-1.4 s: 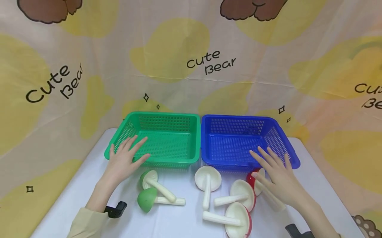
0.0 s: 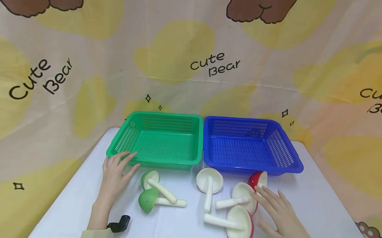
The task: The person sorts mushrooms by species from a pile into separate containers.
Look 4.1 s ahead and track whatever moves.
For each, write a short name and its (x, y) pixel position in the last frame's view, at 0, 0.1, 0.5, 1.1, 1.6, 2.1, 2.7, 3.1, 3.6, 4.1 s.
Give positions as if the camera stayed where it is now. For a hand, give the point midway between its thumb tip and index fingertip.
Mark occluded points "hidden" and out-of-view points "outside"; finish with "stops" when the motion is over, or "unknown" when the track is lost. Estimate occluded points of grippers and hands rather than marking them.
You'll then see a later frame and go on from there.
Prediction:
red-capped toy mushroom: (233, 223) (233, 223) (233, 223) (233, 223) (233, 224) (234, 224) (234, 213) (227, 201) (215, 181) (201, 163)
right hand: (250, 207) (249, 211) (246, 225) (239, 230) (235, 228) (238, 229) (238, 220) (231, 205) (219, 185) (206, 167)

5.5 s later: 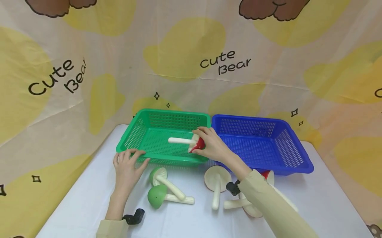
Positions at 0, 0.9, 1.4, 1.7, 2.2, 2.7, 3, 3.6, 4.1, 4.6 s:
red-capped toy mushroom: (191, 142) (187, 148) (188, 150) stops
right hand: (190, 141) (186, 147) (185, 146) (186, 145) (189, 144) (202, 150) (211, 158) (232, 174) (244, 186) (247, 202)

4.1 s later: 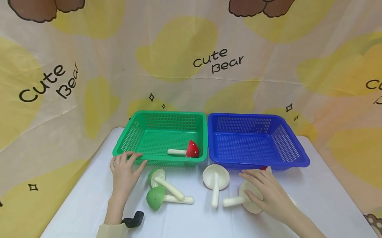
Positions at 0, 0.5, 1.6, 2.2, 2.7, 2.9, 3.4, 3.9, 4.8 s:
red-capped toy mushroom: (245, 200) (246, 199) (244, 198) (246, 195) (245, 190) (243, 187) (230, 173) (213, 151) (190, 130)
right hand: (241, 183) (245, 198) (245, 202) (242, 199) (245, 195) (242, 192) (230, 180) (213, 158) (186, 131)

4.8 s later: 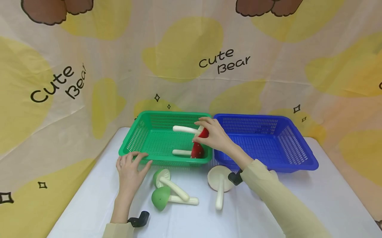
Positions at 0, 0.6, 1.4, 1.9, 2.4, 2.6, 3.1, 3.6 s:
right hand: (192, 132) (188, 131) (188, 129) (192, 131) (196, 134) (199, 136) (213, 146) (230, 157)

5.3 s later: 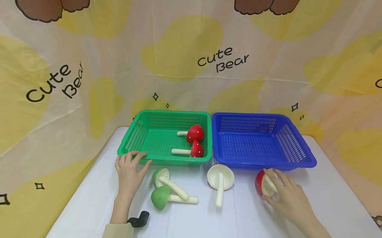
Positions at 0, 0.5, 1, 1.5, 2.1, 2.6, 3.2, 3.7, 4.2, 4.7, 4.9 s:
red-capped toy mushroom: (270, 186) (269, 186) (268, 185) (270, 186) (264, 178) (249, 165) (226, 148) (207, 138) (183, 133) (171, 135) (169, 139)
right hand: (261, 184) (259, 182) (260, 183) (265, 184) (262, 177) (246, 164) (223, 147) (203, 136) (179, 128) (167, 130) (165, 134)

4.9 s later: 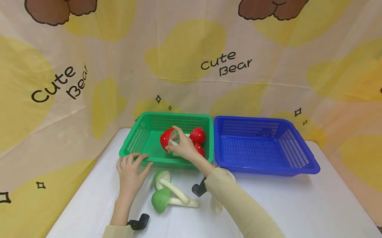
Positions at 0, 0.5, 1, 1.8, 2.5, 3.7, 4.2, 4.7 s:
red-capped toy mushroom: (171, 141) (171, 148) (163, 152) stops
red-capped toy mushroom: (226, 176) (226, 176) (226, 176) (226, 176) (226, 176) (221, 187) stops
right hand: (167, 136) (165, 144) (166, 144) (185, 148) (208, 156) (219, 186) (217, 190) (220, 192)

